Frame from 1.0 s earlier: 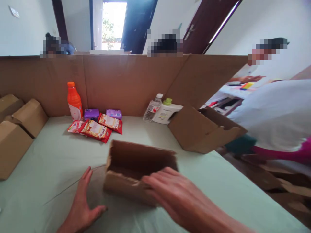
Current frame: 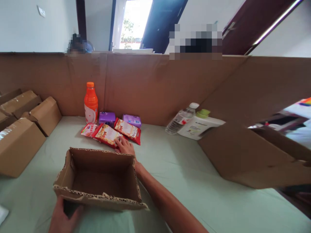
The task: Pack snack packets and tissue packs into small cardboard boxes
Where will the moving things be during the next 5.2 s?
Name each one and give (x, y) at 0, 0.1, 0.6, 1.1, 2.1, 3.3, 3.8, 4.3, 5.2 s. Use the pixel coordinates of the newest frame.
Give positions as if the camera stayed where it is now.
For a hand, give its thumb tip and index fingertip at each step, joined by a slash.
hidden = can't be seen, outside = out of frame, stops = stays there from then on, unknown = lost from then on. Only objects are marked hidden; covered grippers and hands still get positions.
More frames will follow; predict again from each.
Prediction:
small cardboard box: (101, 180) (100, 180) (102, 181) (106, 181) (102, 212) (90, 189) (95, 182) (100, 176) (94, 199)
large red snack packet: (108, 135) (108, 135) (107, 137) (110, 142) (158, 166) (112, 180) stops
small pink snack packet: (89, 130) (89, 130) (89, 130) (89, 130) (89, 130) (89, 130) (93, 135) (99, 137) (95, 187)
left hand: (78, 202)/(70, 196) (79, 202)/(71, 198) (77, 203)/(68, 189) (79, 204)/(72, 188) (69, 198)/(84, 186) (74, 205)/(87, 204) unknown
right hand: (117, 150)/(115, 141) (117, 148)/(113, 142) (107, 136)/(108, 132) (110, 140)/(112, 140) (159, 163)/(173, 174) (109, 128)/(110, 134) (93, 131)/(94, 128) (99, 131)/(101, 131) (102, 190)/(105, 188)

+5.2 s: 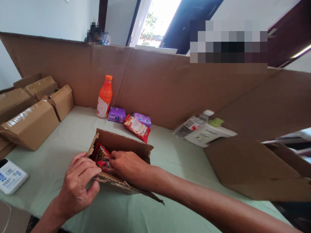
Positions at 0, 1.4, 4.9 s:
small cardboard box: (121, 163) (115, 155) (73, 105)
small cardboard box: (258, 170) (258, 170) (121, 170)
left hand: (94, 174)/(103, 173) (96, 156)/(91, 129) (98, 184)/(85, 154)
right hand: (112, 169)/(113, 169) (132, 167)/(145, 136) (164, 182)/(151, 166)

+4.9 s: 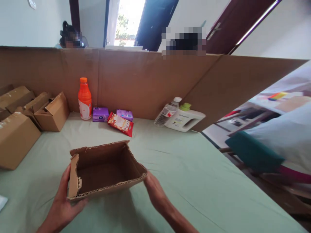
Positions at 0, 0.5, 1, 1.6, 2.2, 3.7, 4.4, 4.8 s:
small cardboard box: (104, 172) (102, 166) (104, 166) (107, 166) (109, 178) (109, 168) (107, 161) (108, 164)
red snack packet: (121, 124) (121, 124) (121, 131) (135, 153) (99, 148) (104, 168) hidden hidden
left hand: (84, 192)/(68, 163) (83, 185)/(82, 172) unknown
right hand: (145, 174)/(133, 162) (132, 137)/(129, 134) (126, 127)/(126, 128) (136, 150)/(141, 156) (121, 155)/(120, 161) (130, 185)/(126, 164) (128, 170)/(126, 154) (126, 156)/(121, 141)

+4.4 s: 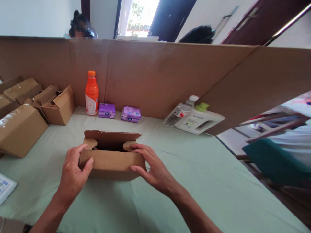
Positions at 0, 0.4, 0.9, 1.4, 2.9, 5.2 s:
small cardboard box: (112, 157) (112, 160) (109, 160) (45, 140) (36, 136) (36, 136)
left hand: (89, 158)/(87, 147) (89, 157)/(84, 140) (90, 174)/(88, 154) (45, 153)/(30, 146) (57, 179)/(58, 170) (28, 174)/(32, 166)
right hand: (133, 168)/(132, 152) (132, 154)/(127, 139) (133, 165)/(129, 146) (62, 137)/(67, 126) (60, 203)/(58, 186) unknown

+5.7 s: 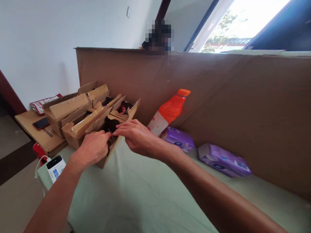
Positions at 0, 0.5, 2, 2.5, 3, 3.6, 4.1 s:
small cardboard box: (126, 110) (126, 110) (126, 110) (126, 110) (122, 107) (130, 111) (135, 111)
red snack packet: (102, 139) (102, 139) (119, 96) (191, 159) stops
left hand: (103, 141)/(110, 143) (103, 167)/(107, 159) (102, 148)/(101, 149) (103, 156)/(100, 145) (128, 162)/(134, 158) (126, 168)/(131, 166) (135, 133)/(136, 121)
right hand: (127, 137)/(111, 137) (120, 140)/(118, 145) (144, 94)/(135, 98) (202, 136)/(193, 139) (116, 112)/(117, 109) (125, 110)/(126, 107) (124, 114)/(125, 111)

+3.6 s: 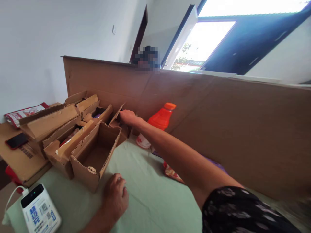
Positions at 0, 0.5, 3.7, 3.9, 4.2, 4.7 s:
small pink snack packet: hidden hidden (217, 209) (226, 213) stops
left hand: (121, 190)/(127, 187) (129, 150)/(129, 136) (163, 199)/(165, 194) (139, 163)/(153, 158) (69, 127)/(74, 123) (76, 140)/(76, 136)
right hand: (117, 123)/(118, 119) (116, 128)/(117, 124) (191, 177)/(196, 181) (167, 177)/(163, 177) (133, 170)/(125, 167) (80, 147)/(69, 139)

